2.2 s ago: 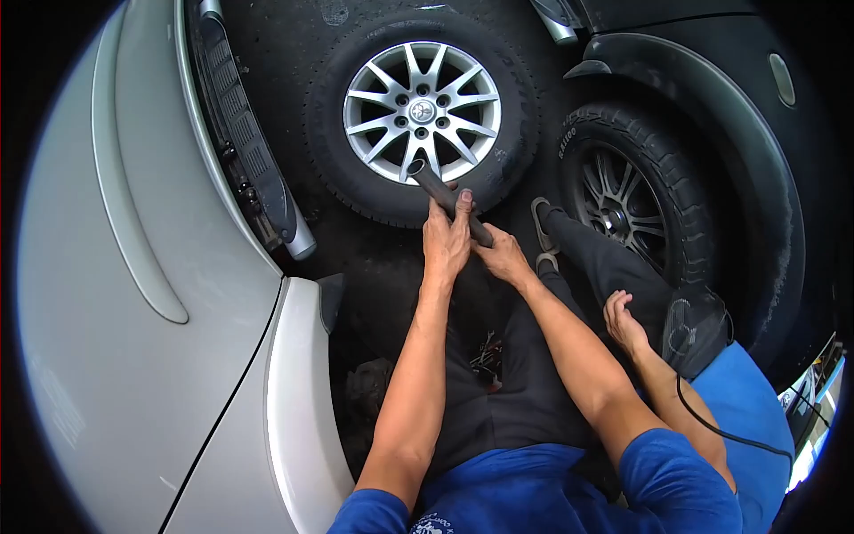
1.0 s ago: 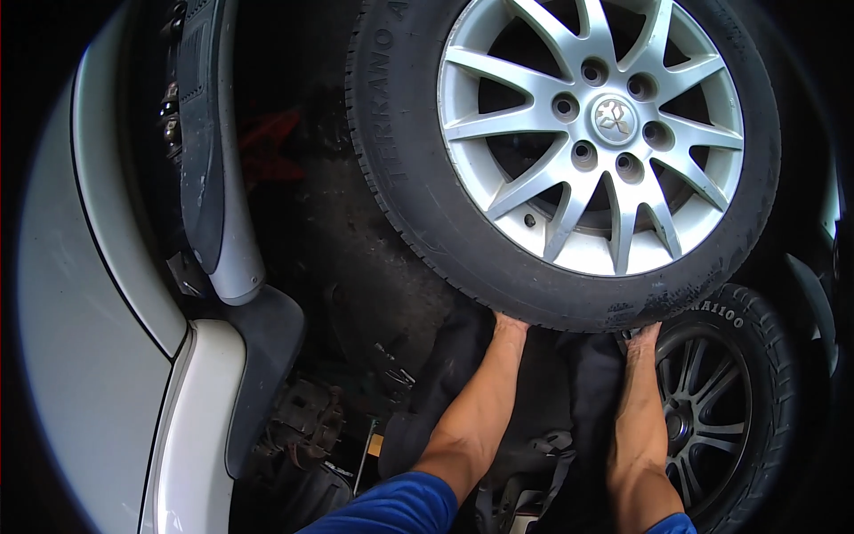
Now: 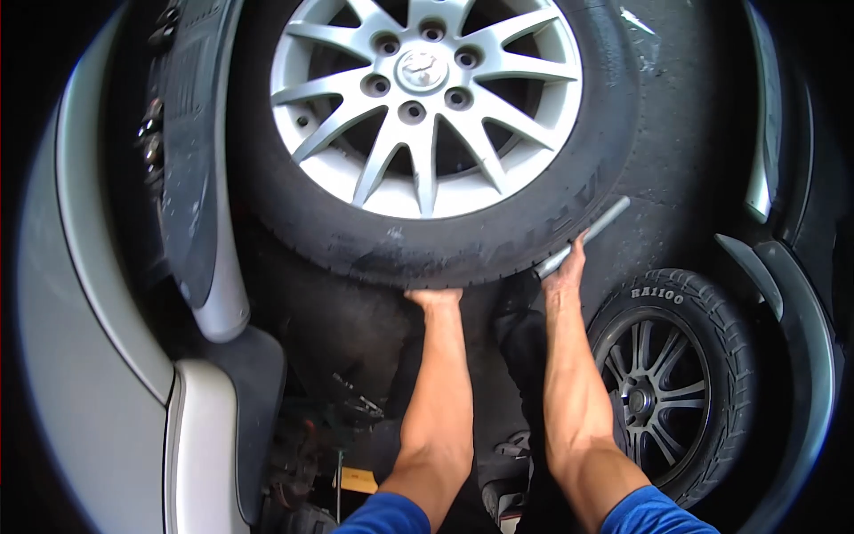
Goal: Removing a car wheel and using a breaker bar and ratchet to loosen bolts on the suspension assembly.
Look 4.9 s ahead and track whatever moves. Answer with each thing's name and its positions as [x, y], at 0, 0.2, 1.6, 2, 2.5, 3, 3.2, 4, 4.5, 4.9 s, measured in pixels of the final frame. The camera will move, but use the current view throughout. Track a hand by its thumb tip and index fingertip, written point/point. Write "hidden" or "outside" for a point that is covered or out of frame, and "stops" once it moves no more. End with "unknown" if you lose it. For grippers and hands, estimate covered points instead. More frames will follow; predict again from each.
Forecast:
tire with silver alloy rim: [423, 77] [419, 62] [356, 10] stops
long metal pipe: [582, 236] [579, 232] [391, 362] [358, 359] [363, 347] [351, 346] [339, 355] [356, 382] stops
chrome ratchet handle: hidden hidden hidden hidden hidden hidden [374, 406] [374, 406] [373, 423] [379, 447]
deep chrome socket: hidden hidden [339, 378] [339, 378] [339, 378] [339, 378] [339, 378] [391, 391] [376, 426] [362, 457]
left hand: [393, 260]/[409, 233] [387, 254]/[403, 222] [316, 514]/[304, 505] [264, 513]/[267, 491] [264, 521]/[265, 500] [306, 519]/[284, 497] [342, 482]/[338, 472] [388, 403]/[381, 403] [397, 416]/[392, 416] [383, 439]/[379, 438]
right hand: [583, 228]/[560, 219] [585, 218]/[556, 206] [412, 328]/[428, 321] [377, 325]/[381, 314] [386, 322]/[385, 311] [373, 327]/[373, 316] [369, 334]/[366, 325] [389, 381]/[385, 383] [356, 371]/[353, 358] [340, 414]/[337, 403]

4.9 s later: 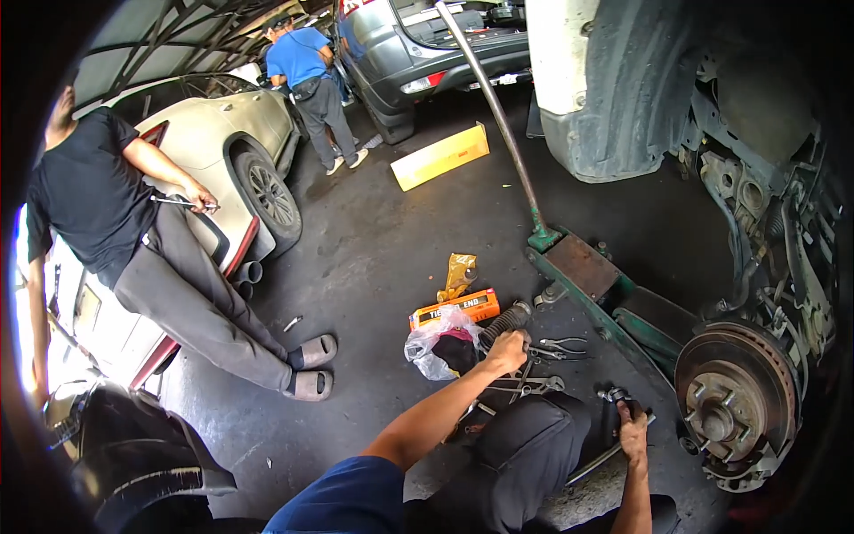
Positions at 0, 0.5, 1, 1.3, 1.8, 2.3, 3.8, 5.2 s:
chrome ratchet handle: [531, 351] [623, 307] [673, 332] [720, 327] [728, 383] [659, 376] [762, 514] [776, 452]
deep chrome socket: [582, 378] [634, 337] [685, 339] [723, 356] [709, 381] hidden hidden [797, 375]
silver combination wrench: hidden hidden hidden hidden hidden hidden [544, 349] [788, 246]
left hand: [519, 348]/[523, 341] [624, 273]/[618, 257] [681, 296]/[673, 272] [711, 330]/[709, 284] [711, 379]/[714, 328] [648, 320]/[657, 296] [496, 361]/[490, 366] [838, 269]/[821, 268]
right hand: [620, 402]/[621, 401] [633, 358]/[639, 340] [693, 354]/[691, 358] [731, 371]/[736, 364] [730, 387]/[713, 393] [653, 364]/[638, 345] unknown

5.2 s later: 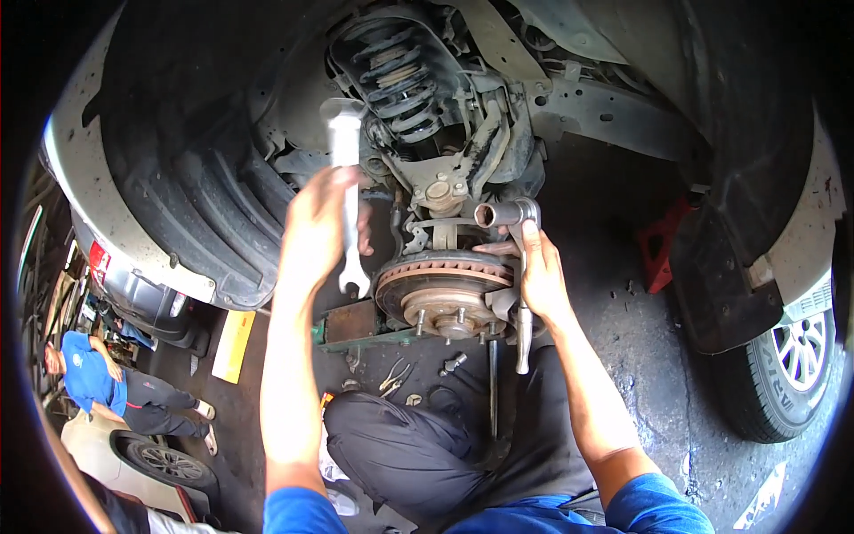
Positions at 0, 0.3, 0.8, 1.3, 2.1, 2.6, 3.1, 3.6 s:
chrome ratchet handle: [526, 278] [522, 280] [525, 279] [524, 279] [524, 279] [583, 167] [565, 133] [575, 149]
deep chrome socket: [496, 215] [489, 215] [499, 214] [502, 214] [500, 212] [545, 113] [531, 99] [526, 99]
silver combination wrench: [350, 203] [438, 144] [490, 144] [498, 137] [480, 150] [491, 156] stops
left hand: [348, 182]/[356, 191] [454, 149]/[450, 162] [482, 126]/[491, 124] [492, 119]/[499, 116] [488, 136]/[468, 132] [497, 140]/[466, 121] [493, 143]/[462, 123] [489, 143]/[459, 124]
right hand: [529, 222]/[500, 231] [529, 225]/[506, 232] [532, 222]/[507, 227] [534, 222]/[508, 230] [535, 219]/[503, 228] [573, 110]/[577, 132] [554, 104]/[566, 101] [545, 89]/[554, 111]

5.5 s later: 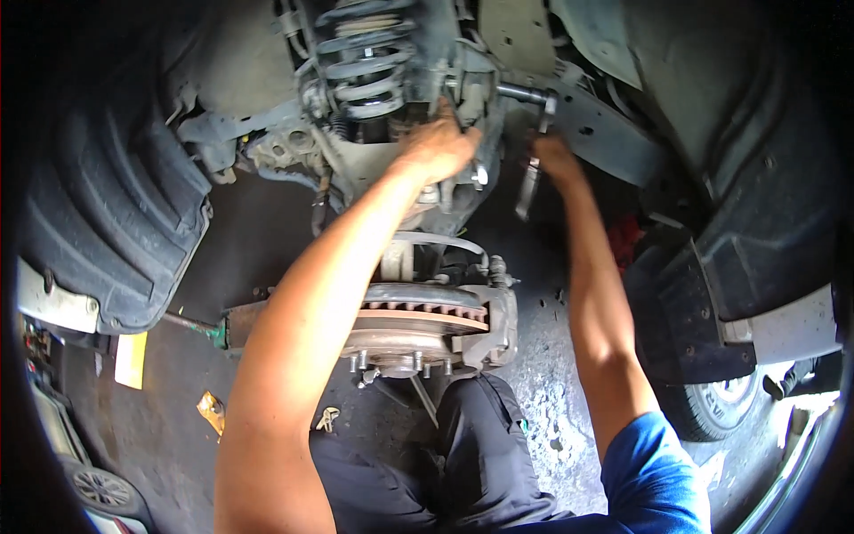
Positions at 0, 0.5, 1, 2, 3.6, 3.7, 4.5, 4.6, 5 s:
chrome ratchet handle: [536, 156] [575, 170] [398, 120] hidden [533, 166] [542, 162] [532, 155] [521, 158] [523, 159]
deep chrome socket: [519, 92] [546, 104] [367, 100] hidden [500, 102] [495, 99] [474, 98] stops
silver combination wrench: [467, 144] [501, 161] [320, 157] [434, 171] [447, 154] [442, 154] [422, 157] [423, 155] [431, 155]
left hand: [477, 132]/[434, 103] [511, 140]/[501, 127] [328, 124]/[303, 105] [455, 120]/[427, 107] [452, 116]/[404, 85] [448, 116]/[400, 86] [426, 117]/[382, 92] [435, 115]/[390, 88] [433, 117]/[385, 85]
right hand: [530, 135]/[525, 139] [559, 143]/[553, 145] [380, 124]/[382, 122] [384, 133]/[378, 116] [513, 137]/[518, 129] [509, 137]/[512, 130] [505, 127]/[502, 129] stops

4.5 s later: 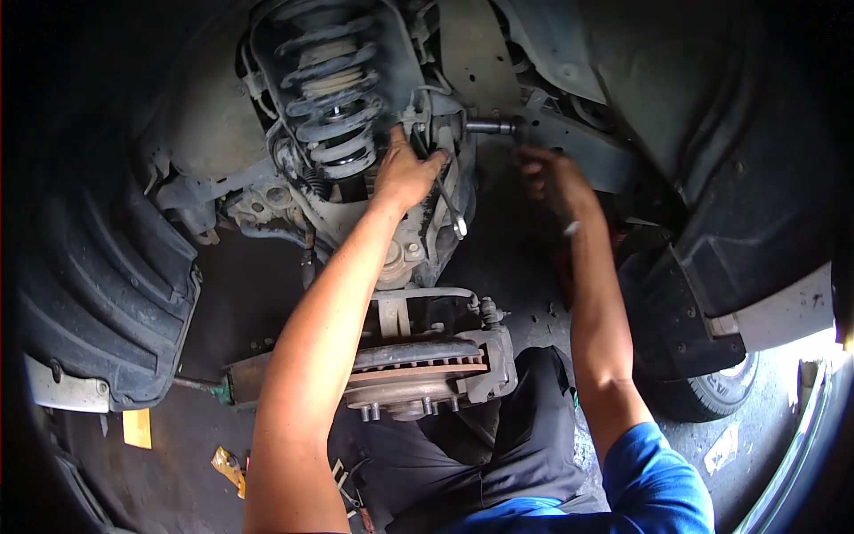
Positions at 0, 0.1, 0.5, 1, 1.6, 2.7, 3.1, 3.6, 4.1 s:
chrome ratchet handle: [548, 180] [538, 184] [540, 185] [539, 177] [543, 190] [594, 185] [559, 177] [500, 190] [531, 176]
deep chrome socket: [488, 125] [488, 123] [494, 124] [519, 124] [503, 128] [578, 139] [535, 130] [471, 122] [478, 124]
silver combination wrench: [443, 191] [444, 189] [451, 189] [472, 184] [459, 190] [521, 194] [468, 183] [404, 186] [420, 202]
left hand: [444, 152]/[398, 126] [453, 149]/[405, 122] [452, 152]/[401, 120] [473, 149]/[422, 119] [459, 154]/[402, 128] [491, 151]/[446, 122] [532, 152]/[490, 117] [427, 145]/[383, 118] [420, 153]/[374, 126]
right hand: [520, 154]/[517, 155] [523, 156]/[517, 157] [522, 155]/[513, 156] [533, 160]/[528, 158] [532, 164]/[527, 165] [534, 179]/[533, 174] [589, 169]/[589, 164] [492, 159]/[488, 156] [489, 158]/[477, 156]

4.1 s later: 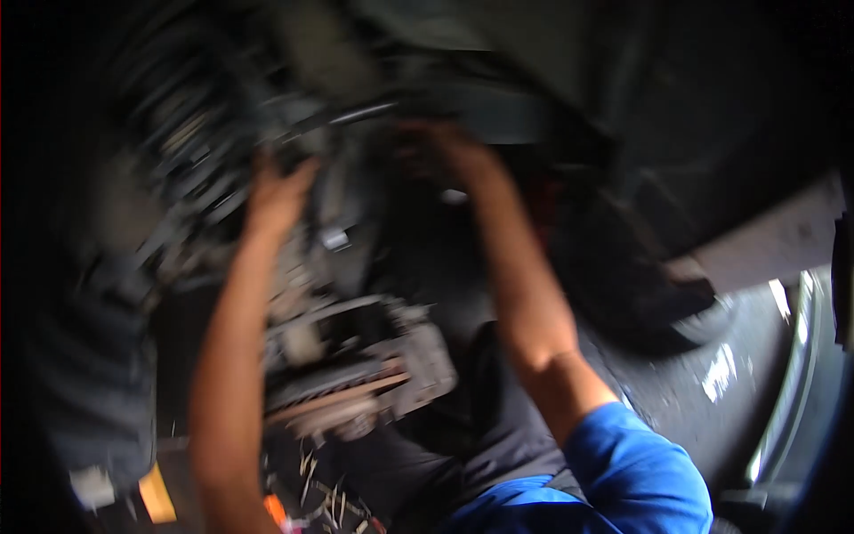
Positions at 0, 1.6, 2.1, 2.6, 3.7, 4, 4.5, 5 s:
chrome ratchet handle: [434, 151] [438, 152] [451, 146] [461, 142] [435, 165] [439, 150] [433, 156] [461, 157]
deep chrome socket: [363, 113] [366, 111] [406, 101] [439, 95] [373, 111] [365, 114] [362, 116] [412, 99]
silver combination wrench: [320, 214] [341, 203] [384, 185] [397, 183] [336, 198] [333, 203] [332, 201] [368, 164]
left hand: [303, 166]/[259, 151] [352, 185]/[331, 166] [376, 161]/[341, 145] [361, 172]/[343, 169] [337, 179]/[303, 158] [326, 187]/[293, 168] [340, 194]/[296, 168] [383, 166]/[339, 140]
right hand: [381, 145]/[373, 146] [421, 128]/[414, 137] unknown

